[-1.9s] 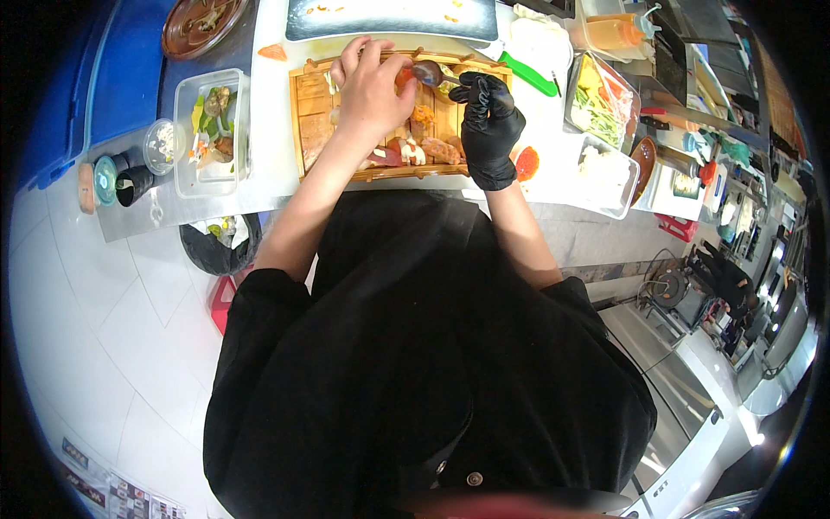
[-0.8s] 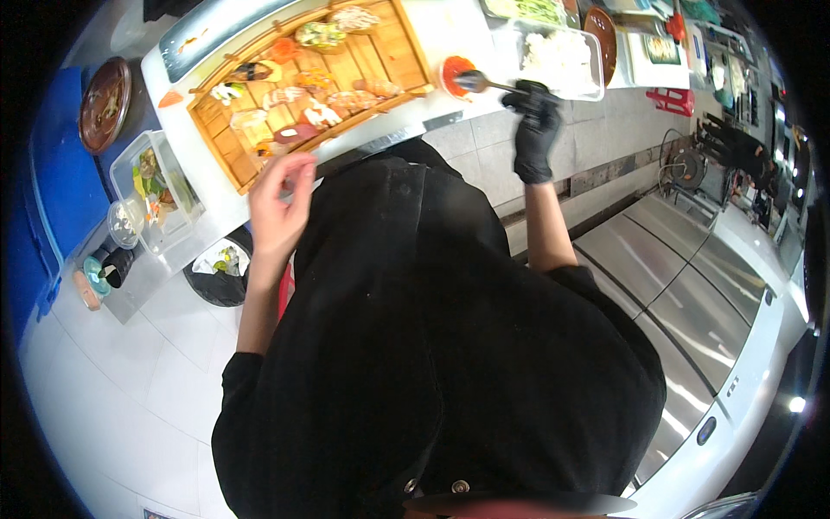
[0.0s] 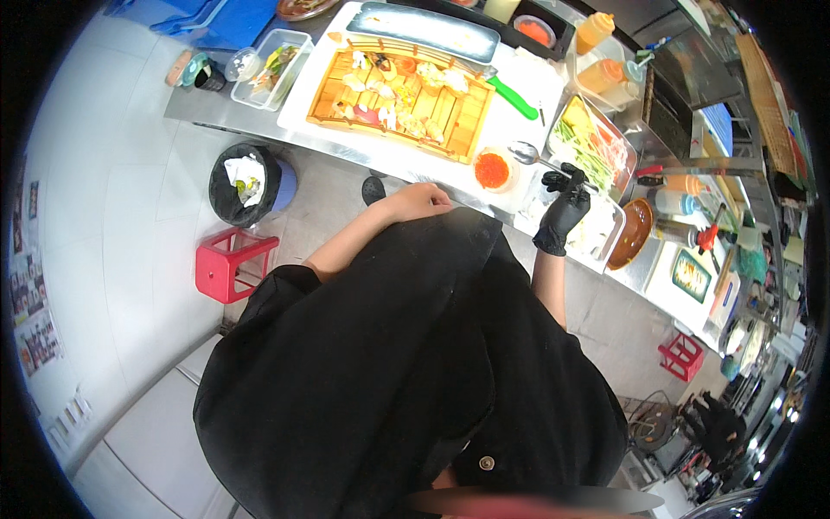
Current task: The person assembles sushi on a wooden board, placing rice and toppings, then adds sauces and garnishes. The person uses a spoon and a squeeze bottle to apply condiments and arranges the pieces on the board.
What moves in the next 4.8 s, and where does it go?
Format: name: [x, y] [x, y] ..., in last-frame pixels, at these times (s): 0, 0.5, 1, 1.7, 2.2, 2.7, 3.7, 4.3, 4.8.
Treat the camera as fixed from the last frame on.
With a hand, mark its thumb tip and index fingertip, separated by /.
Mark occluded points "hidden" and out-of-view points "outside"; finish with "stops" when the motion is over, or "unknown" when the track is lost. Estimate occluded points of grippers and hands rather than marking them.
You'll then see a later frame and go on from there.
metal spoon: [543, 162] [511, 127] [511, 132] [517, 137] [541, 170] [539, 186] [542, 171] [544, 168] [542, 163]
left hand: [447, 211]/[447, 207] [425, 213]/[420, 212] [349, 257]/[343, 258] [353, 259]/[353, 257] [325, 228]/[323, 229] [498, 122]/[493, 117] [507, 185]/[522, 160] [525, 150]/[523, 135] [527, 173]/[533, 142]
right hand: [580, 173]/[560, 166] [535, 140]/[528, 135] [529, 158]/[529, 145] [535, 159]/[535, 152] [548, 204]/[545, 198] [515, 202]/[512, 216] [522, 192]/[514, 189] [521, 182]/[518, 182] [515, 181]/[517, 174]

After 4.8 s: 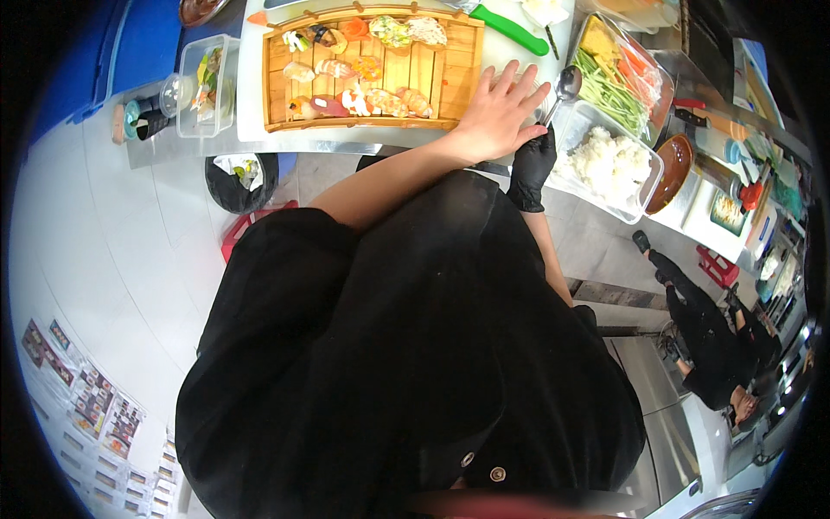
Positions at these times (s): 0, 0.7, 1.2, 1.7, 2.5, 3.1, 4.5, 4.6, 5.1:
metal spoon: [560, 100] [564, 91] [549, 102] [492, 112] [477, 109] [495, 89] [429, 92] [430, 93] [436, 87]
left hand: [544, 126]/[547, 86] [546, 111]/[547, 74] [392, 133]/[396, 119] [395, 142]/[397, 131] [383, 139]/[386, 129] [365, 104]/[376, 93] [335, 71]/[336, 57] [337, 72]/[336, 53] [337, 72]/[334, 47]
right hand: [530, 126]/[532, 115] [540, 112]/[535, 106] [559, 151]/[566, 133] [513, 134]/[517, 123] [498, 139]/[500, 130] [538, 128]/[536, 116] [479, 120]/[479, 105] [480, 121]/[481, 107] [485, 115]/[486, 102]

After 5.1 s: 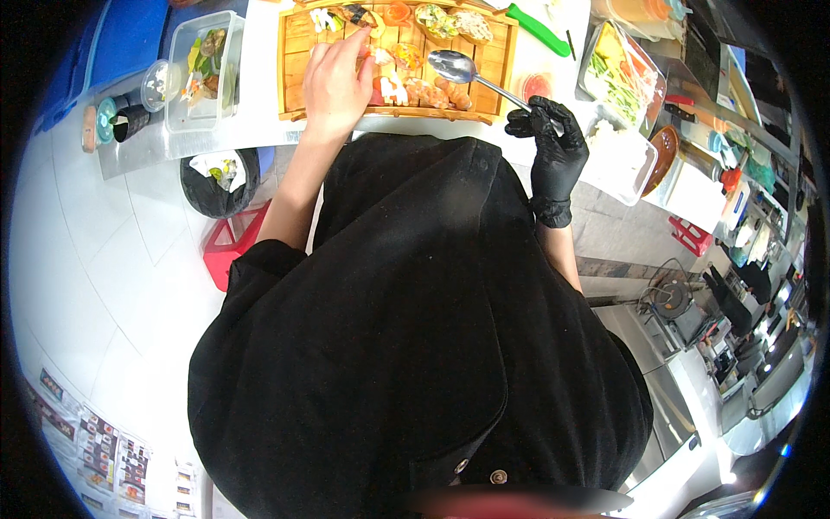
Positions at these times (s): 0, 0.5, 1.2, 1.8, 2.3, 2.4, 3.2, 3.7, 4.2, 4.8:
metal spoon: [484, 82] [427, 58] [418, 64] [431, 47] [448, 89] [458, 88] [471, 76] [517, 80] [599, 33] [535, 9]
left hand: [369, 58]/[370, 30] [357, 64]/[351, 31] [365, 58]/[356, 25] [358, 51]/[355, 35] [389, 100]/[379, 60] [398, 91]/[390, 53] [407, 57]/[404, 23] [377, 70]/[367, 33] outside [330, 99]/[321, 89]
right hand: [532, 114]/[531, 101] [466, 86]/[463, 67] [453, 83]/[450, 68] [490, 75]/[485, 55] [503, 106]/[496, 95] [508, 108]/[501, 97] [511, 107]/[509, 91] [562, 113]/[559, 104] [606, 61]/[608, 52] [561, 43]/[570, 30]

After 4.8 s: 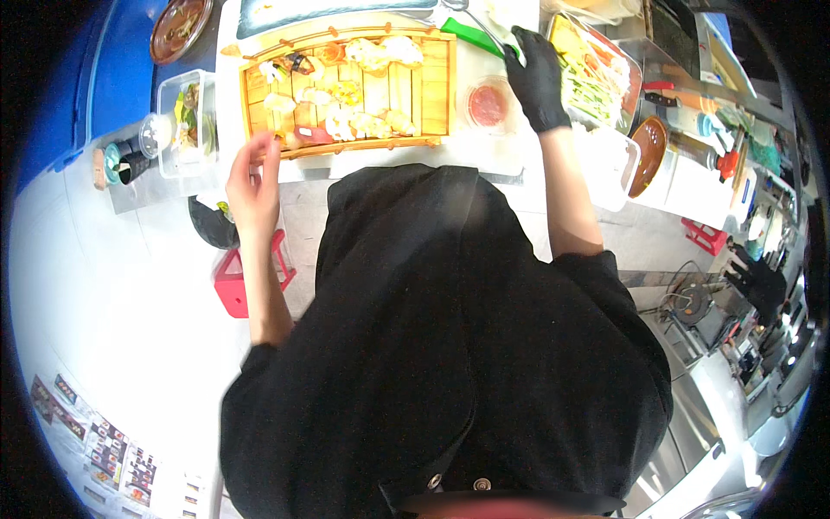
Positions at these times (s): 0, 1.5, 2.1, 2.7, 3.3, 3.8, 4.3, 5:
round plastic tub of orange roe: [488, 105] [223, 37] outside outside stops
clear round plastic lid: [489, 103] [223, 34] outside outside stops
nori strip: hidden hidden hidden hidden hidden [507, 89] [517, 91] [494, 104]
left hand: [279, 145]/[273, 137] [200, 21]/[217, 10] outside [461, 146]/[458, 125] [483, 120]/[479, 99] [490, 96]/[486, 69] [510, 86]/[504, 82] [473, 77]/[474, 77]
right hand: [507, 48]/[514, 32] [210, 85]/[220, 5] [529, 173]/[546, 159] outside [694, 16]/[697, 11] [512, 105]/[515, 105] [522, 104]/[512, 104] [583, 197]/[576, 195]

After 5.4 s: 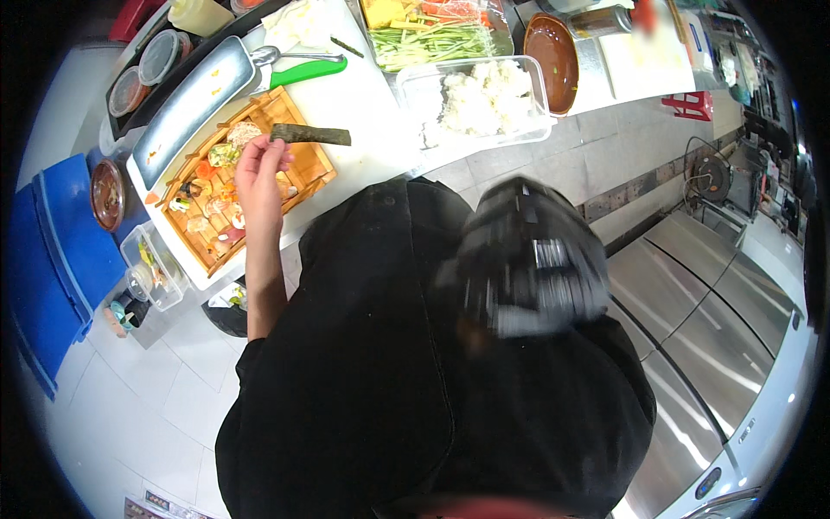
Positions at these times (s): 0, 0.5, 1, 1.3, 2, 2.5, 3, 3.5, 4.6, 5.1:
nori strip: [311, 135] [338, 151] [361, 86] [360, 87] [352, 103] [359, 98] [366, 85] [346, 96] [347, 97] [343, 116]
small rice ball: hidden hidden hidden hidden [348, 97] [346, 104] [344, 111] [342, 118] hidden hidden
left hand: [278, 142]/[278, 136] [305, 157]/[305, 149] [342, 105]/[324, 77] [349, 106]/[345, 67] [353, 117]/[336, 86] [343, 112]/[353, 71] [345, 112]/[339, 73] [346, 119]/[318, 107] [343, 129]/[337, 120] [341, 133]/[332, 120]
right hand: [493, 268]/[483, 251] [409, 202]/[391, 163] [373, 87]/[375, 86] [370, 92]/[369, 90] [364, 108]/[357, 97] [373, 109]/[372, 101] [357, 98]/[359, 96] [365, 84]/[370, 82] [363, 91]/[348, 79] [360, 122]/[353, 117]

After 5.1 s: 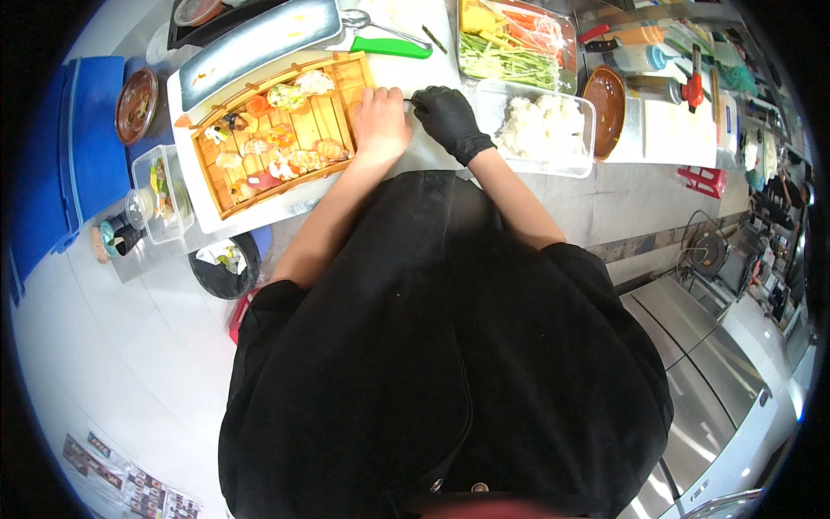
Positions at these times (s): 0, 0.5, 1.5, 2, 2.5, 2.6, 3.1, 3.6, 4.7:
nori strip: [409, 101] [411, 105] [425, 109] [431, 108] [432, 110] [431, 109] [422, 104] [421, 112] [421, 112]
small rice ball: hidden hidden [432, 98] [436, 101] hidden hidden hidden [421, 111] [421, 111]
left hand: [401, 117]/[396, 102] [405, 115]/[400, 100] [416, 117]/[438, 84] [419, 116]/[446, 82] [422, 117]/[440, 79] [425, 117]/[440, 80] [421, 116]/[431, 72] [414, 118]/[419, 77] [122, 222]/[106, 233]
right hand: [421, 112]/[415, 105] [420, 114]/[415, 107] [436, 115]/[435, 99] [433, 117]/[437, 103] [428, 119]/[448, 93] [429, 119]/[450, 91] [411, 105]/[426, 101] [433, 97]/[438, 90] [210, 248]/[207, 239]

